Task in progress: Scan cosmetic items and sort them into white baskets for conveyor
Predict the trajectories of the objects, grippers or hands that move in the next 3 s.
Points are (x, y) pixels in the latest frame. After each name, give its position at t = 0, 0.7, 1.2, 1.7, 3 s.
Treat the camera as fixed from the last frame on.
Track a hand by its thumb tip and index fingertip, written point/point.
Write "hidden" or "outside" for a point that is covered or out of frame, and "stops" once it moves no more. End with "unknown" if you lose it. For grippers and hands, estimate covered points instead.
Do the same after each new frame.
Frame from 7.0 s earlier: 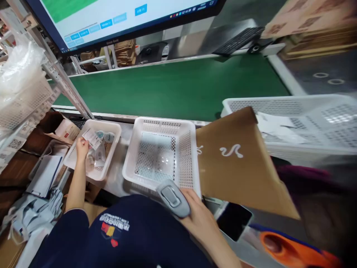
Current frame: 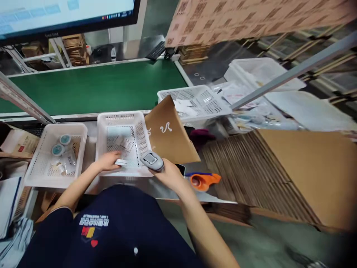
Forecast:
gray handheld barcode scanner: (152, 161) (136, 151) (139, 163) (137, 162) (126, 159)
round jar with blue lid: (120, 162) (100, 152) (115, 157) stops
round jar with blue lid: (65, 139) (65, 139) (65, 139) (65, 139) (79, 137)
left hand: (119, 166)/(121, 163) (93, 145)/(101, 151) (107, 144)/(104, 138) unknown
right hand: (149, 169)/(149, 162) (136, 159)/(136, 154) (136, 169)/(137, 162) (135, 167)/(136, 163) (130, 167)/(125, 157)

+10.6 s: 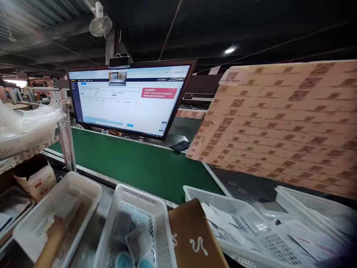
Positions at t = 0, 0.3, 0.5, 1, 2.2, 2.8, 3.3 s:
flat silvery plastic pouch: (122, 227) (122, 227) (122, 227) hidden (128, 226) (127, 200) (72, 206)

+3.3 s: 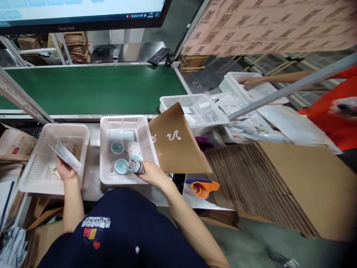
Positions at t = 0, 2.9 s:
gray handheld barcode scanner: (136, 166) (162, 184)
right hand: (139, 174)/(139, 168) (162, 195)/(163, 184)

